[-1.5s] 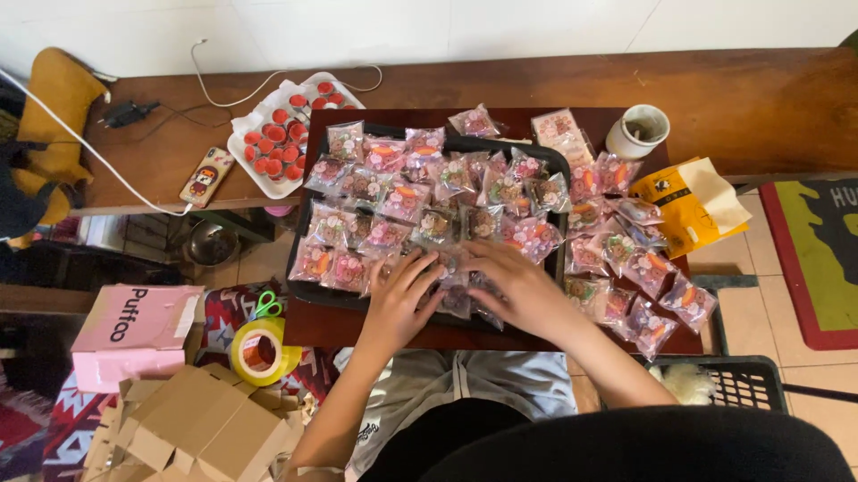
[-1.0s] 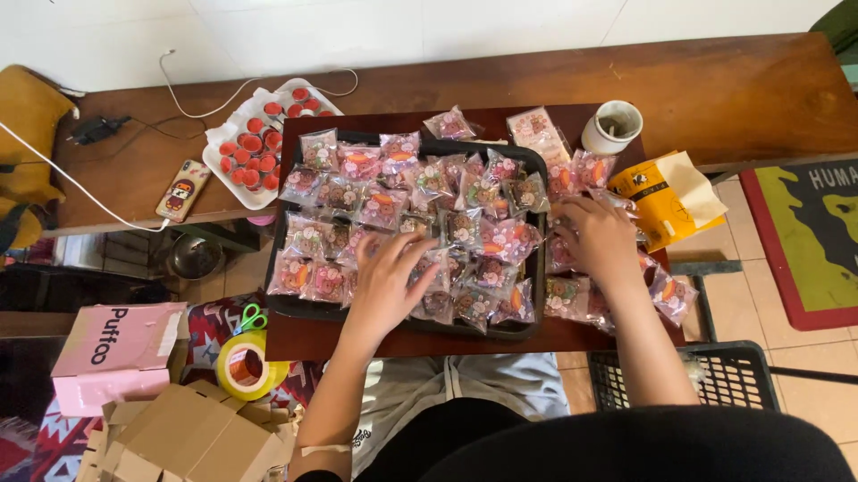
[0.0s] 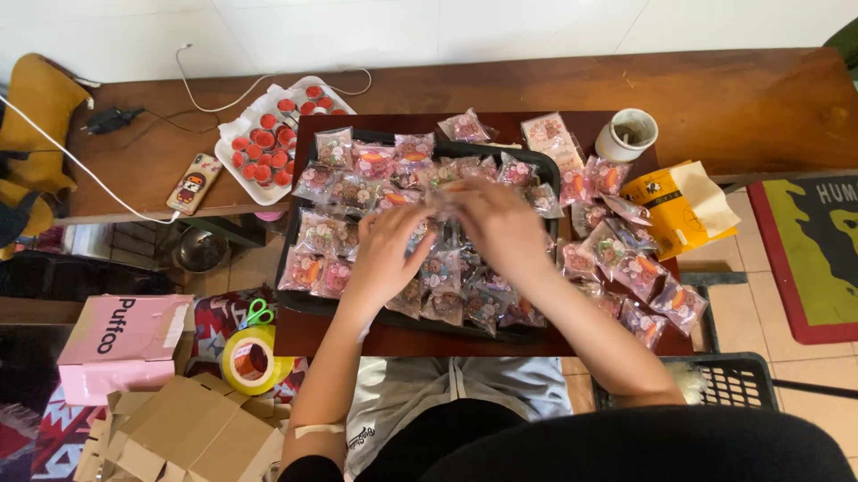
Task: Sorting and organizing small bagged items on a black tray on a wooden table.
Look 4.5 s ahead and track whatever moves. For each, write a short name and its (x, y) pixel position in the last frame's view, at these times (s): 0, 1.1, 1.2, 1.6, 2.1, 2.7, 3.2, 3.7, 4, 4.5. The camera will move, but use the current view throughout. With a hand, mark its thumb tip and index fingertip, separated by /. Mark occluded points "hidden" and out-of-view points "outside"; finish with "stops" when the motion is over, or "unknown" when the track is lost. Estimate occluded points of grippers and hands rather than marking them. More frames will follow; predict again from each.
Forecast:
pink printed bag with carrot: (574, 186) (577, 183) (581, 186) (485, 197) (414, 211) (419, 208) (380, 205) stops
pink printed bag with carrot: (627, 210) (627, 210) (627, 210) (627, 210) (627, 210) (602, 193) (335, 231) (338, 226) (336, 230) (340, 233)
printed bag with green item: (607, 249) (607, 249) (607, 249) (607, 249) (607, 249) (607, 249) (607, 249) (590, 245) (595, 244) (597, 245)
left hand: (433, 234)/(431, 211) (438, 237)/(441, 208) (430, 234)/(432, 204) (414, 242)/(411, 212) (413, 229)/(404, 190) (428, 240)/(423, 204) (345, 240)/(329, 218) (355, 237)/(342, 202) (346, 235)/(330, 199) (333, 238)/(317, 205)
right hand: (452, 211)/(459, 200) (583, 187)/(576, 174) (590, 184)/(582, 175) (502, 217)/(499, 202) (508, 250)/(502, 219) (603, 211)/(612, 184) (501, 250)/(494, 227) (574, 249)/(580, 231) (581, 250)/(585, 222) (583, 259)/(584, 218)

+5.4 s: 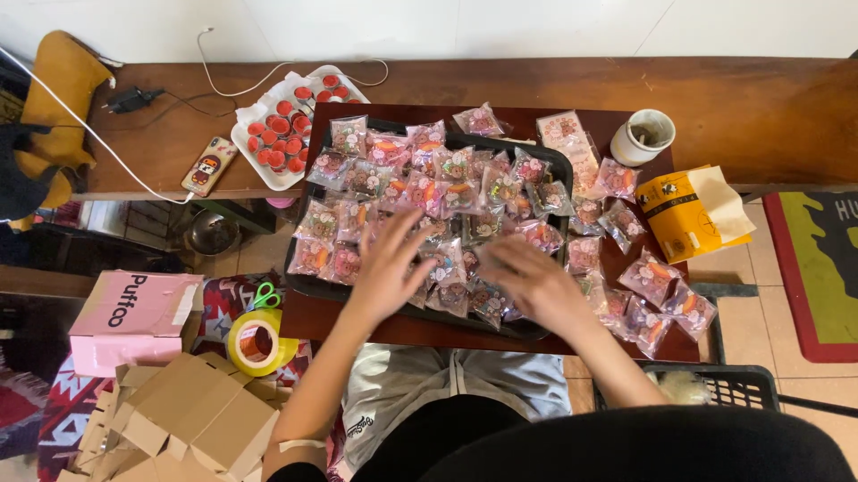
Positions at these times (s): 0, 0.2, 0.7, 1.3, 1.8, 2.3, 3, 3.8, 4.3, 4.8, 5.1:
clear bag with dark item: (622, 224) (622, 224) (621, 221) (466, 241) (459, 233) stops
printed bag with brown item: (587, 217) (587, 217) (587, 217) (587, 217) (583, 216) (528, 256) stops
pink printed bag with red item: (583, 254) (583, 254) (583, 254) (583, 254) (583, 254) (583, 254) (582, 255) (521, 217) stops
pink printed bag with carrot: (615, 179) (615, 179) (615, 179) (615, 179) (615, 179) (615, 179) (615, 179) (615, 179) (615, 179) (539, 169) (540, 179)
left hand: (436, 261)/(431, 226) (453, 276)/(453, 245) (477, 292)/(476, 261) (448, 268)/(446, 231) (457, 259)/(445, 215) (447, 265)/(445, 238) (438, 264)/(439, 250) (446, 264)/(448, 253) stops
right hand: (508, 275)/(484, 262) (509, 290)/(503, 261) (608, 226)/(609, 188) (483, 262)/(473, 230) (581, 227)/(581, 194) (525, 275)/(537, 250) (581, 261)/(590, 230) (512, 224)/(517, 193) (606, 188)/(609, 161) (547, 188)/(547, 159) (546, 209)/(536, 173)

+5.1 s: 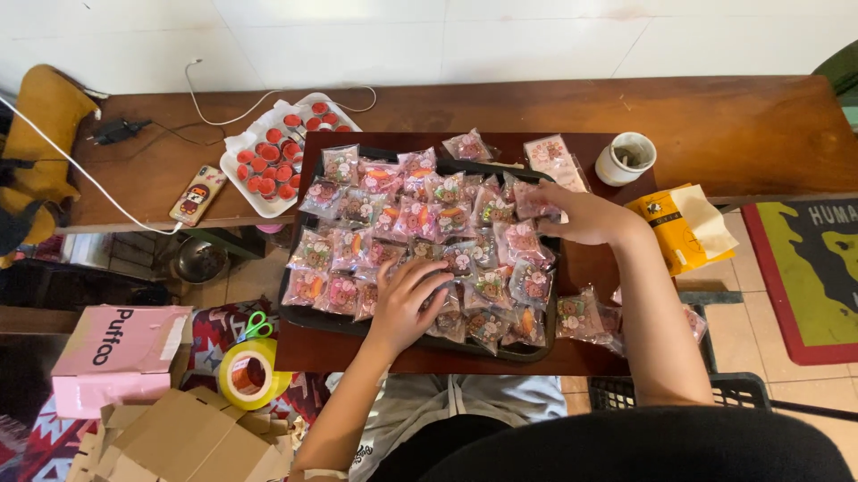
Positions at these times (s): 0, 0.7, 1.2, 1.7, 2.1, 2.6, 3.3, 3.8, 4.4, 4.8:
pale pink printed bag: (466, 147) (463, 140) (517, 170) (506, 255) (428, 262) (347, 284) (381, 287) (391, 297) stops
printed bag with brown and green item: (578, 316) (578, 316) (578, 316) (578, 316) (581, 310) (577, 270) (521, 293) (513, 282) (516, 285) (521, 283)
printed bag with magenta item: (610, 323) (610, 323) (610, 323) (610, 323) (610, 323) (610, 323) (610, 323) (605, 321) (596, 294) (505, 198)
left hand: (446, 290)/(447, 277) (440, 287)/(442, 272) (440, 283)/(443, 270) (490, 274)/(485, 244) (421, 257)/(422, 251) (335, 279)/(326, 263) (400, 288)/(386, 263) (479, 320)/(476, 285) (514, 329)/(519, 293) (514, 330)/(517, 291)
right hand: (542, 229)/(530, 194) (465, 158)/(470, 132) (513, 182)/(515, 147) (500, 269)/(499, 244) (574, 327)/(581, 277) (577, 292)/(584, 255) (512, 314)/(524, 278) (579, 314)/(596, 274) (581, 308)/(597, 275) (498, 210)/(504, 175)

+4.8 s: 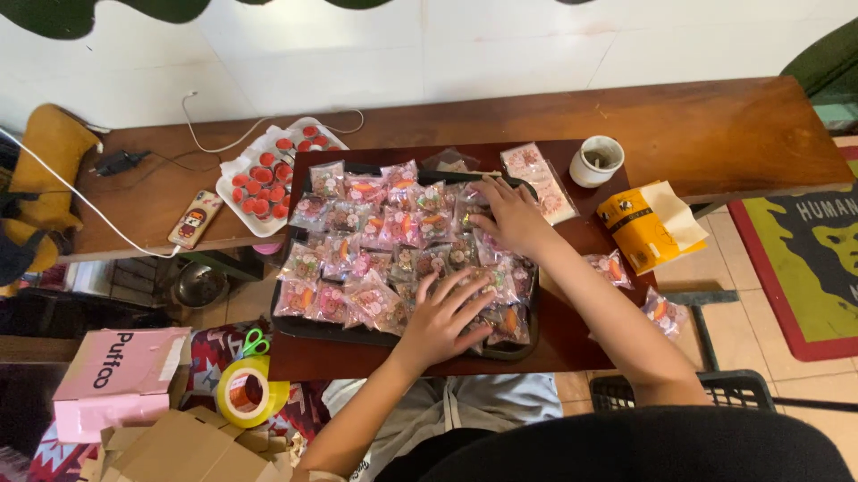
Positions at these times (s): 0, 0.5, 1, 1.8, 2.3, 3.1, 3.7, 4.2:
yellow tissue pack: (650, 226) (650, 226) (656, 223) (636, 215) (614, 229) (586, 222) stops
pink printed bag with carrot: (609, 269) (598, 269) (603, 247) (598, 262) (649, 234) (513, 243) (504, 240) (504, 240)
pink printed bag with carrot: (664, 313) (664, 313) (664, 313) (664, 313) (664, 313) (664, 313) (654, 312) (632, 309)
left hand: (493, 330)/(493, 292) (489, 332)/(489, 298) (488, 329)/(489, 295) (486, 329)/(486, 298) (486, 336)/(485, 304) (460, 323)/(460, 303) (503, 315)/(495, 276) (591, 345)/(604, 324)
right hand: (474, 216)/(477, 184) (585, 295)/(591, 261) (599, 254)/(602, 239) (605, 267)/(601, 250) (666, 219)/(649, 216) (518, 260)/(524, 240) (666, 300)/(674, 290) (620, 318)/(637, 295)

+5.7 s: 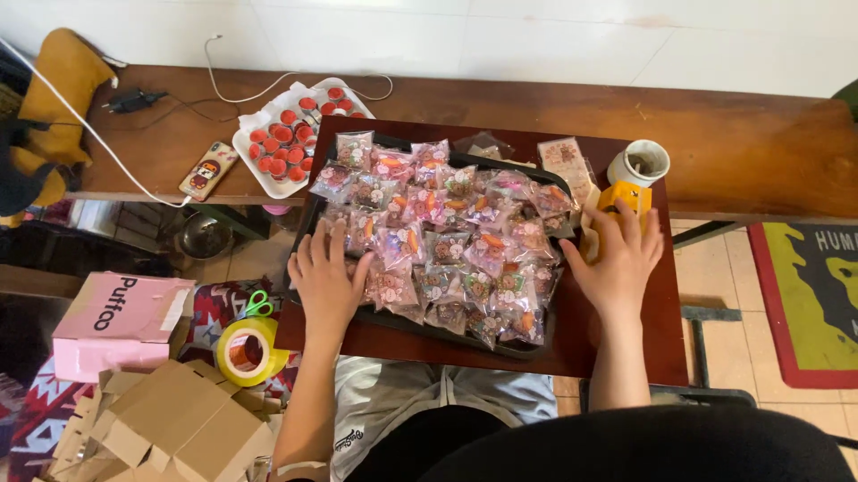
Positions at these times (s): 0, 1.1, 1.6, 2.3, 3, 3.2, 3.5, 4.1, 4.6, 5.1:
yellow tissue pack: (622, 221) (637, 244) (637, 244) (637, 244) (637, 244) (637, 244) (637, 244) (658, 261) (658, 263) (656, 253)
empty clear printed bag: (483, 146) (483, 146) (483, 146) (468, 156) (536, 189) (541, 216) (566, 212) (609, 239) hidden hidden
left hand: (370, 254)/(338, 222) (323, 272)/(289, 244) (296, 261)/(289, 248) (300, 260)/(292, 247) (412, 245)/(392, 203) (544, 230)/(536, 178) (556, 209)/(558, 192) (620, 229)/(617, 220) (624, 261)/(628, 224) (627, 263)/(607, 248)
right hand: (569, 238)/(591, 211) (557, 286)/(577, 261) (565, 268)/(574, 250) (470, 161)/(474, 153) (558, 177)/(562, 175) (558, 210)/(567, 197) (614, 225)/(633, 208) (622, 288)/(676, 259) (628, 294)/(672, 262) (631, 287)/(669, 266)

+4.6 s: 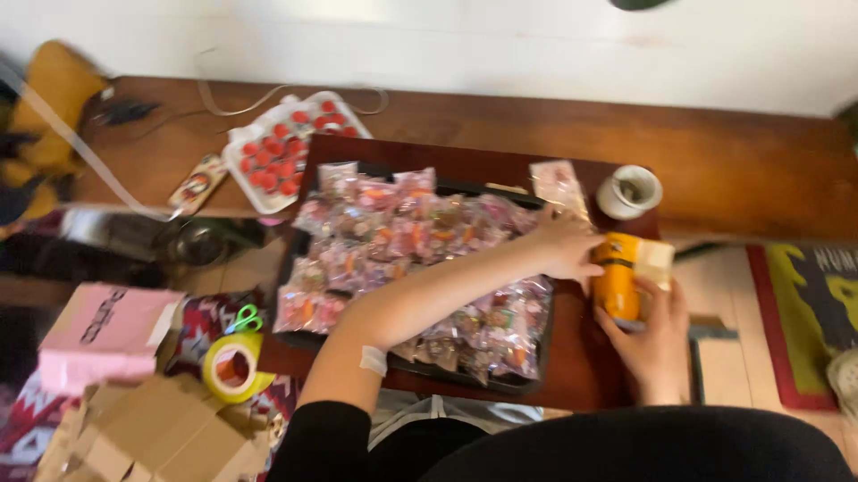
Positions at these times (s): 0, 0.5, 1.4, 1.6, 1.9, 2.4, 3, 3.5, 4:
yellow tissue pack: (631, 278) (631, 267) (604, 259) stops
left hand: (599, 276)/(603, 237) (603, 278)/(583, 261) (436, 268)/(443, 223) (365, 278)/(376, 244) (294, 289)/(278, 259) (286, 298)/(251, 253) (293, 250)/(270, 213) (309, 260)/(275, 218) (344, 309)/(289, 231)
right hand: (602, 312)/(645, 279) (606, 303)/(643, 280) (515, 280)/(534, 228) (481, 281)/(487, 233) (513, 280)/(531, 242) (514, 259)/(533, 225) (504, 195)/(523, 170) (503, 200)/(531, 174) (456, 152)/(460, 131)

